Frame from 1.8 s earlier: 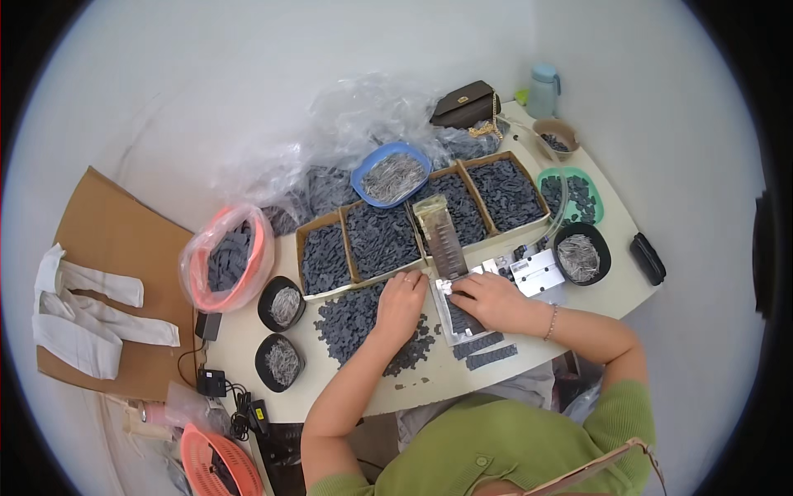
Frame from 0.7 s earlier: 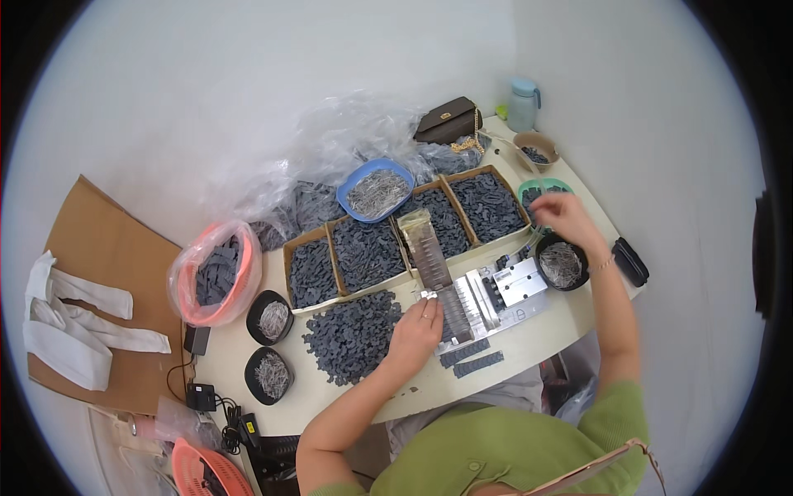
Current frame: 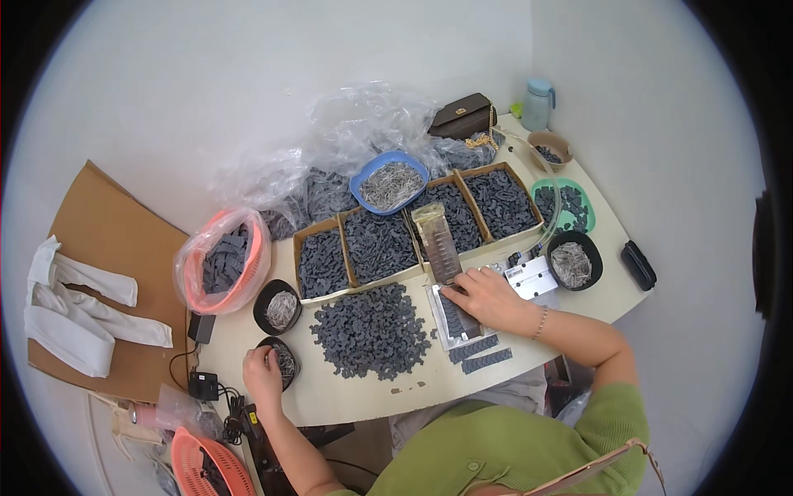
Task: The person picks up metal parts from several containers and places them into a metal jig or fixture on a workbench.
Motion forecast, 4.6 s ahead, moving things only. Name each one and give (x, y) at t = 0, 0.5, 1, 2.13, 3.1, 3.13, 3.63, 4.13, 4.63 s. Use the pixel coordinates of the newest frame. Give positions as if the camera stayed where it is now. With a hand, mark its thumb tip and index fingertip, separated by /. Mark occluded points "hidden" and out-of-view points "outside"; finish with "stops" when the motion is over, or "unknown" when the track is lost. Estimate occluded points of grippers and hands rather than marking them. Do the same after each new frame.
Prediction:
left hand: (275, 355)/(270, 349) (264, 366)/(258, 366) (466, 329)/(464, 325) (298, 304)/(290, 294) (450, 324)/(447, 320) (453, 323)/(450, 319) (461, 344)/(459, 316) (454, 325)/(441, 291) (466, 338)/(458, 302)
right hand: (464, 302)/(454, 291) (575, 269)/(575, 264) (569, 257)/(572, 251) (474, 331)/(465, 307) (405, 185)/(403, 183) (407, 185)/(405, 183) (434, 220)/(433, 222) (464, 303)/(456, 293) (475, 305)/(461, 286)

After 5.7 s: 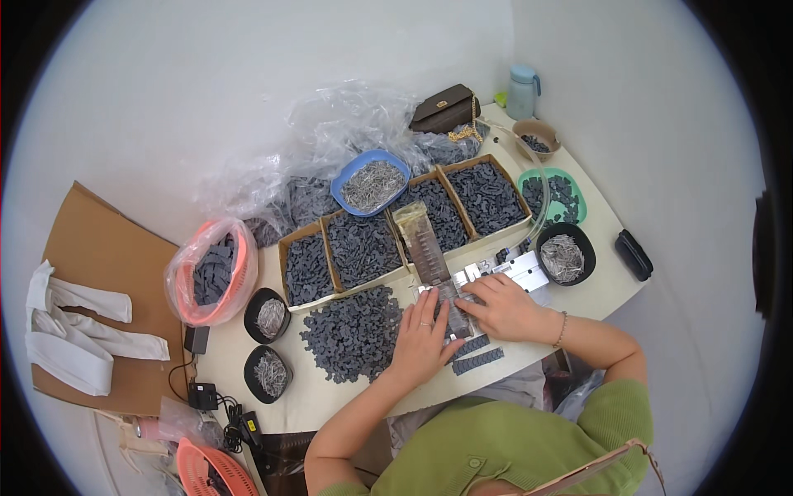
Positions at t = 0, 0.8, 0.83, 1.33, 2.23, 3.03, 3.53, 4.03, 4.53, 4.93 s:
hinged metal jig lid: (421, 244) (421, 244) (421, 244) (420, 238) hidden (443, 302) (422, 244) stops
left hand: (460, 343)/(446, 303) (448, 334)/(433, 300) (448, 336)/(434, 303) (448, 338)/(435, 303) (409, 329)/(397, 300) (428, 343)/(427, 324) (441, 338)/(440, 333) (332, 273)/(331, 266) (419, 292)/(426, 282) (271, 260)/(261, 244)
right hand: (481, 318)/(460, 302) (454, 299)/(447, 292) (451, 298)/(446, 291) (438, 276)/(440, 270) (443, 284)/(438, 268) (463, 318)/(452, 305) (468, 206)/(460, 192) (486, 203)/(486, 198) (474, 253)/(470, 243) (479, 284)/(481, 275)

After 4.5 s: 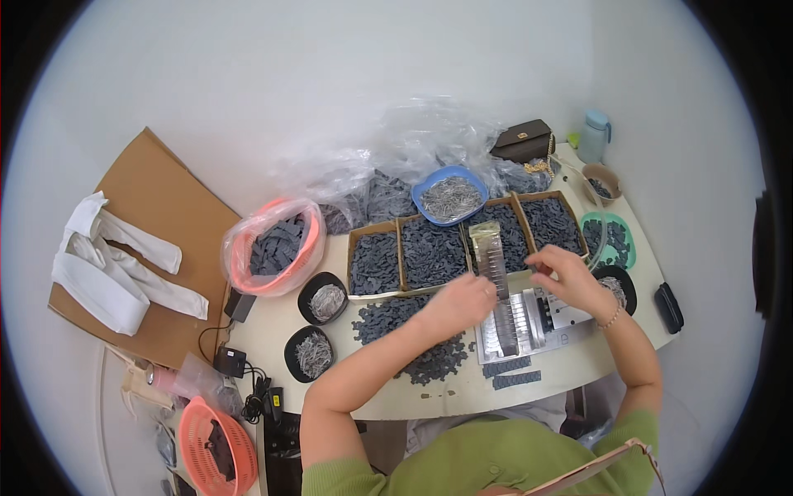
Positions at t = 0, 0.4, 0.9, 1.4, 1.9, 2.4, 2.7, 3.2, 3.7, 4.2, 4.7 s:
left hand: (478, 305)/(486, 297) (342, 246)/(336, 229) (381, 270)/(383, 266) (486, 369)/(496, 354) (482, 361)/(494, 352) (474, 359)/(482, 352) (448, 276)/(448, 269) (464, 293)/(468, 289) (475, 364)/(488, 352) (448, 322)/(449, 318) (483, 340)/(487, 329)
right hand: (535, 278)/(534, 268) (533, 307)/(536, 300) (524, 321)/(518, 313) (510, 338)/(504, 332) (502, 346)/(498, 337) (503, 361)/(496, 351) (505, 367)/(493, 354) (515, 239)/(513, 235) (503, 341)/(497, 329) (478, 349)/(478, 336) (499, 318)/(497, 312)

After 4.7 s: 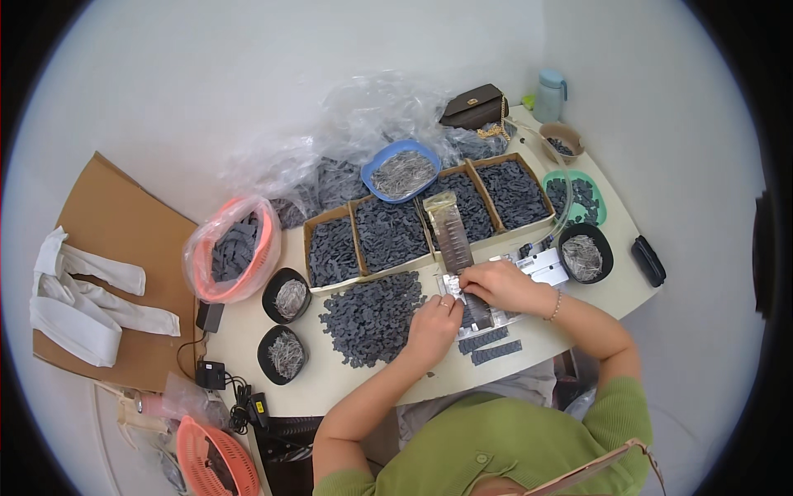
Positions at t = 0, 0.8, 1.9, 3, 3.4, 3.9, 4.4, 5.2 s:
left hand: (455, 315)/(457, 304) (414, 288)/(414, 285) (450, 314)/(457, 295) (441, 293)/(442, 280) (450, 308)/(458, 290) (336, 325)/(336, 313) (282, 353)/(278, 351) (370, 333)/(365, 328)
right hand: (468, 291)/(465, 285) (436, 306)/(432, 304) (586, 199)/(582, 189) (584, 200)/(581, 194) (512, 253)/(509, 246) (468, 295)/(463, 287) (570, 252)/(568, 243) (489, 315)/(484, 311)

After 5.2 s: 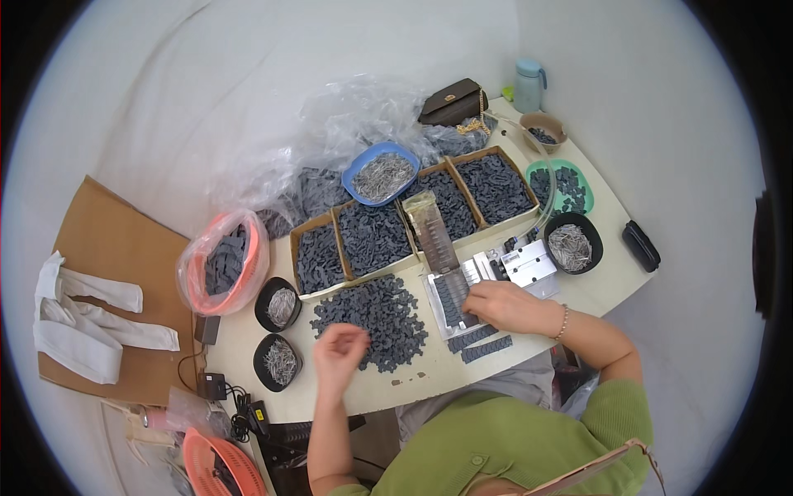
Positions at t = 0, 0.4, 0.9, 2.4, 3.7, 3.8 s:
left hand: (360, 337)/(354, 332) (452, 322)/(449, 314) (457, 321)/(458, 311) (331, 303)/(328, 294) (457, 315)/(444, 283) (458, 316)/(444, 283)
right hand: (477, 312)/(472, 308) (476, 320)/(466, 313) (487, 322)/(473, 313) (405, 185)/(402, 180) (462, 290)/(454, 281) (463, 290)/(455, 280)

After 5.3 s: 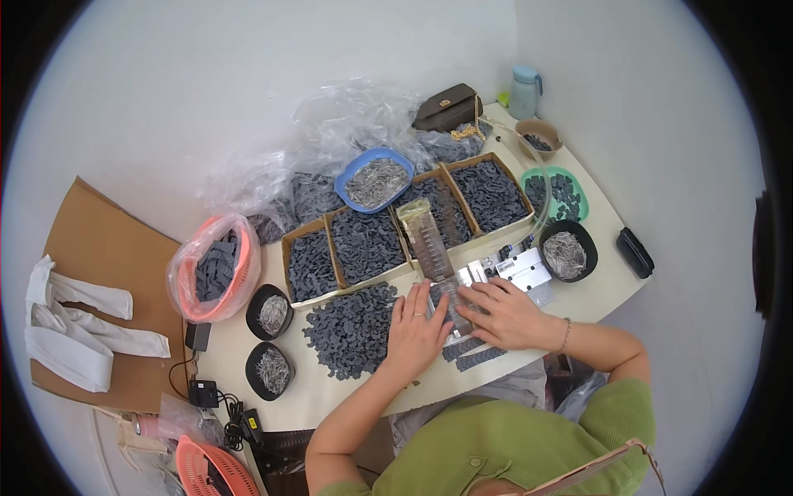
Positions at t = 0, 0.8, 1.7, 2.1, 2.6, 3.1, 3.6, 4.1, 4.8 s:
hinged metal jig lid: (425, 241) (424, 241) (450, 306) (440, 278) (426, 241) stops
left hand: (449, 325)/(446, 296) (454, 329)/(438, 295) (407, 324)/(402, 304) (431, 339)/(431, 321) (443, 328)/(441, 324) (246, 256)/(235, 249) (318, 276)/(319, 268) (449, 329)/(454, 320) (445, 352)/(448, 340)
right hand: (477, 330)/(463, 305) (453, 249)/(436, 229) (469, 359)/(458, 350) (456, 285)/(449, 270) (482, 196)/(477, 190) (497, 205)/(492, 200) (495, 245)/(488, 240) (476, 293)/(470, 287) (461, 333)/(450, 323)

